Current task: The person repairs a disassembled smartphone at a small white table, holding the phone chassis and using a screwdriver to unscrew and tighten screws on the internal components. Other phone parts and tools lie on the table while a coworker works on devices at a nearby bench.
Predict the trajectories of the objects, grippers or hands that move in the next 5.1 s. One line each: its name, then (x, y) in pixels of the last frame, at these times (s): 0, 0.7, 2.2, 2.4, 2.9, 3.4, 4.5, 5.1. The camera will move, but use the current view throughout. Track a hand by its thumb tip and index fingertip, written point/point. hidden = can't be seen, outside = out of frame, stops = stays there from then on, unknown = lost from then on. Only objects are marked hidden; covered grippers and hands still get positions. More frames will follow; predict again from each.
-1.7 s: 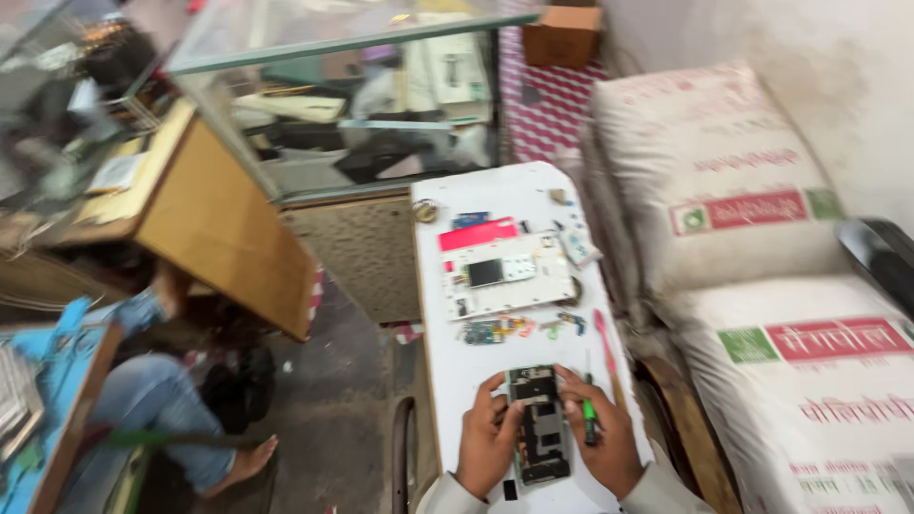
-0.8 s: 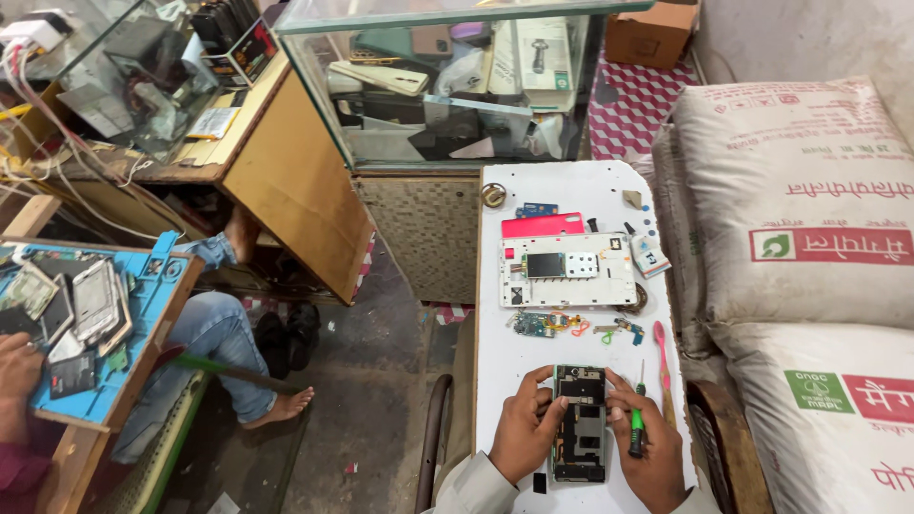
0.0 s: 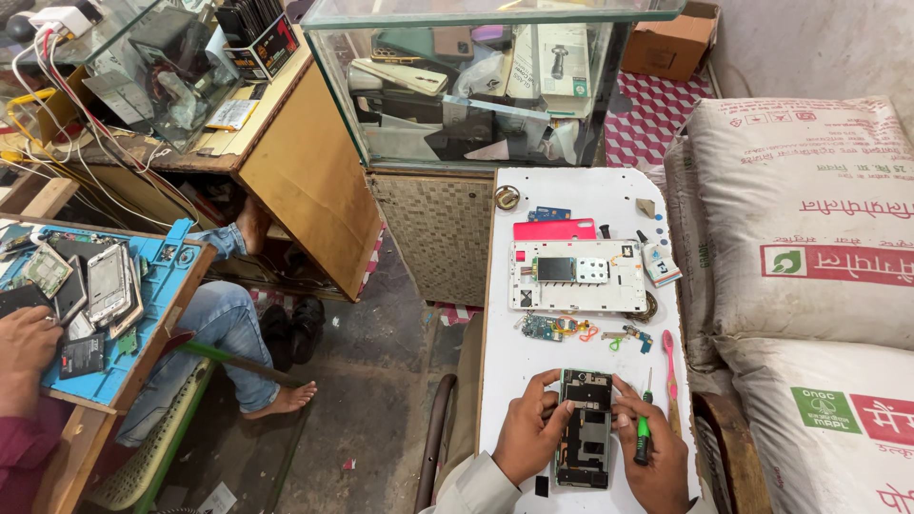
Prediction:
opened black smartphone chassis: (584, 428) (648, 424) (730, 377) (739, 369) (736, 349) (724, 374) (705, 382) (704, 372)
green and black screwdriver: (644, 424) (708, 419) (783, 369) (799, 369) (799, 362) (787, 394) (805, 393) (782, 394)
left hand: (565, 404)/(559, 375) (636, 397)/(624, 369) (712, 359)/(705, 325) (716, 349)/(710, 319) (714, 326)/(717, 314) (701, 352)/(708, 337) (668, 353)/(685, 350) (640, 336)/(684, 342)
right hand: (616, 416)/(612, 403) (684, 409)/(678, 399) (756, 363)/(750, 347) (771, 363)/(763, 344) (771, 353)/(767, 345) (758, 388)/(756, 374) (772, 392)/(771, 369) (751, 389)/(748, 373)

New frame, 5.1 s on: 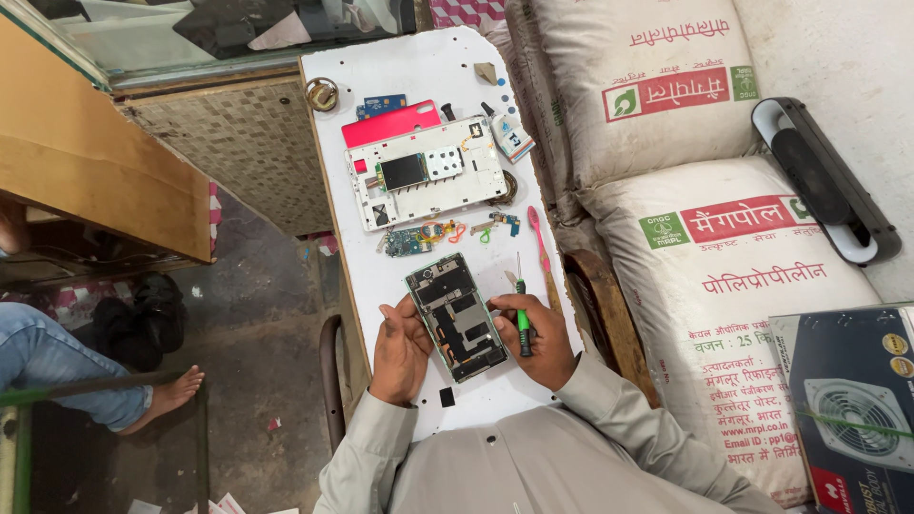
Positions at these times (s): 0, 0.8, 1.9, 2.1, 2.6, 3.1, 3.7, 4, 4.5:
opened black smartphone chassis: (456, 317) (454, 337) (359, 395) (351, 402) (427, 406) (436, 410) (433, 403) (437, 413) (436, 419)
green and black screwdriver: (523, 317) (524, 332) (551, 362) (547, 375) (524, 385) (536, 387) (523, 401) stops
left hand: (380, 307)/(442, 286) (381, 326)/(438, 301) (325, 375)/(343, 353) (330, 381)/(343, 364) (437, 387)/(427, 346) (433, 392)/(426, 350) (411, 400)/(395, 362) (412, 417)/(392, 376) (415, 428)/(390, 383)
right hand: (497, 320)/(496, 303) (501, 332)/(497, 318) (565, 384)/(531, 335) (565, 391)/(523, 348) (511, 386)/(497, 358) (519, 384)/(506, 360) (489, 403)/(484, 372) (486, 410)/(487, 377) (482, 414)/(481, 379)

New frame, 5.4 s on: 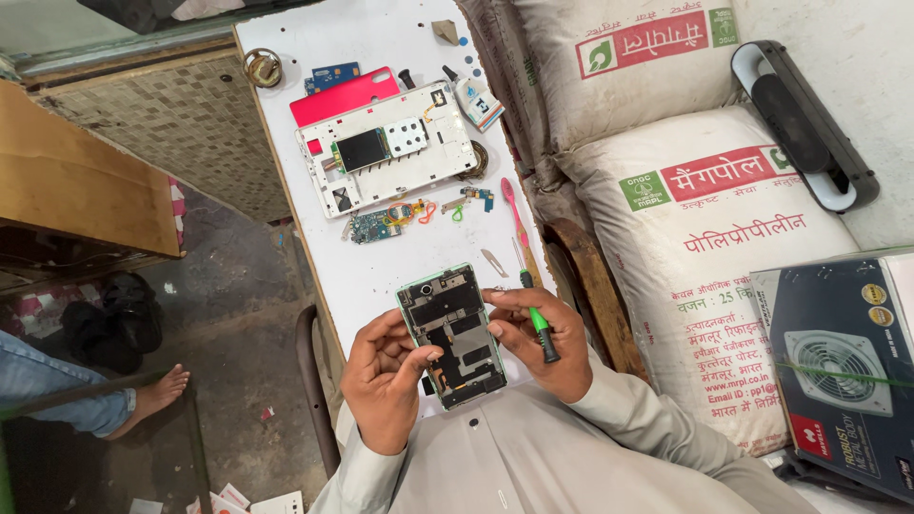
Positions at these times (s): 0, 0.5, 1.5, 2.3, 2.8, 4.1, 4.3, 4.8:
opened black smartphone chassis: (451, 337) (475, 320) (496, 306) (514, 312) (490, 302) stops
green and black screwdriver: (536, 316) (548, 309) (559, 293) (558, 292) (539, 286) (510, 271) stops
left hand: (432, 347)/(403, 311) (444, 335)/(415, 302) (462, 335)/(432, 291) (435, 340)/(425, 312) (389, 315)/(383, 304) (387, 314)/(381, 307) (389, 313)/(384, 304) (393, 314)/(388, 302)
right hand: (495, 331)/(495, 299) (507, 323)/(507, 293) (520, 299)/(520, 273) (521, 295)/(524, 267) (508, 286)/(506, 260) (512, 299)/(480, 256) (504, 302)/(479, 253) (512, 303)/(482, 252)

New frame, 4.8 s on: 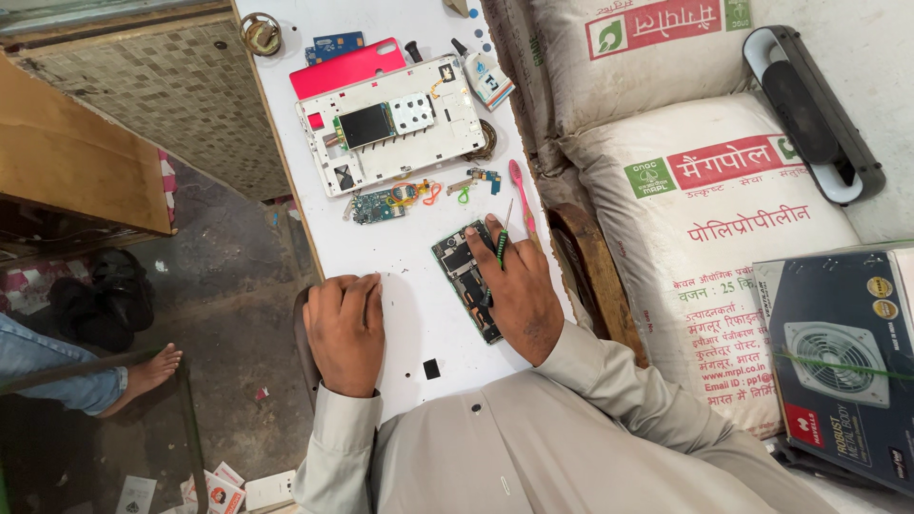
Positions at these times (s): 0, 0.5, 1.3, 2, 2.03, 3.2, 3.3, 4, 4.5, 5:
green and black screwdriver: (501, 247) (506, 242) (525, 303) (494, 342) (495, 342) (499, 343) (499, 343) (502, 340) (506, 331) (509, 342)
left hand: (378, 289)/(373, 277) (390, 279)/(389, 264) (399, 296)/(399, 294) (407, 300)/(419, 305) (408, 299)/(420, 305) (410, 299)/(420, 304) (412, 297)/(421, 302) (412, 298)/(424, 299) (415, 298)/(425, 296) (417, 313)/(425, 307)
right hand: (500, 282)/(471, 229) (495, 282)/(475, 227) (535, 316)/(494, 276) (487, 350)/(462, 321) (487, 349)/(462, 320) (486, 350)/(474, 316) (485, 349)/(473, 315) (488, 344)/(475, 313) (495, 337)/(476, 308) (498, 344)/(478, 318)

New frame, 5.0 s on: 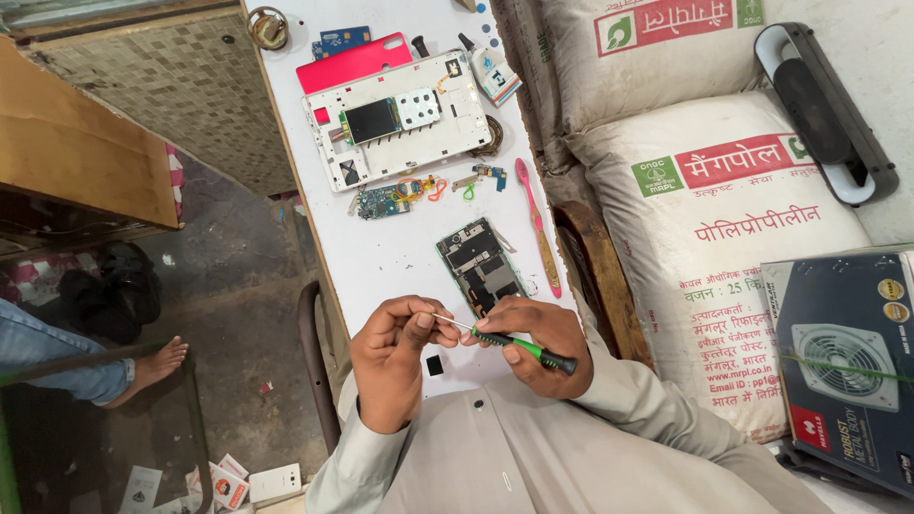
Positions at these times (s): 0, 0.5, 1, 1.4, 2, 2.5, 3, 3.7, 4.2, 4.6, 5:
green and black screwdriver: (517, 344) (516, 329) (507, 318) (511, 304) (515, 277) (480, 251) (471, 252) (460, 245) (449, 235) (452, 216) (457, 215)
left hand: (425, 314)/(433, 308) (423, 325)/(431, 323) (432, 343)/(431, 338) (443, 345)/(443, 332) (448, 329)/(420, 288) (463, 325)/(453, 292) (455, 322)/(451, 294) (456, 321)/(450, 291) (453, 310)/(449, 281) stops
right hand: (506, 346)/(486, 320) (514, 320)/(482, 321) (508, 309)/(497, 291) (508, 304)/(539, 249) (502, 289)/(554, 239) (464, 255)/(494, 231) (457, 254)/(482, 238) (461, 251)/(460, 227) (449, 237)/(441, 212) (443, 228)/(447, 191) (448, 224)/(453, 187)

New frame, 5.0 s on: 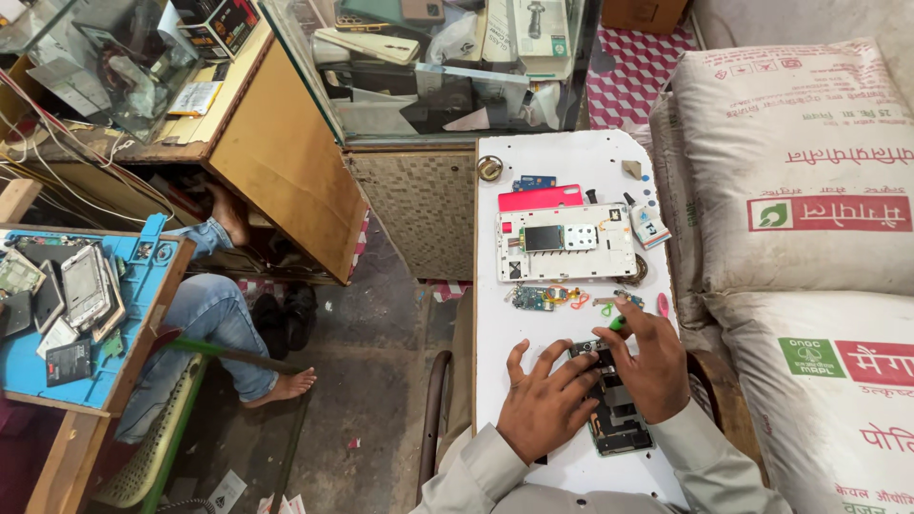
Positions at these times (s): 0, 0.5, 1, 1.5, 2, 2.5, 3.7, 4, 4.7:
right hand: (605, 330)/(621, 299) (605, 337)/(616, 300) (605, 339)/(603, 309) (601, 331)/(618, 299) (601, 333)/(618, 298) (610, 336)/(610, 304) stops

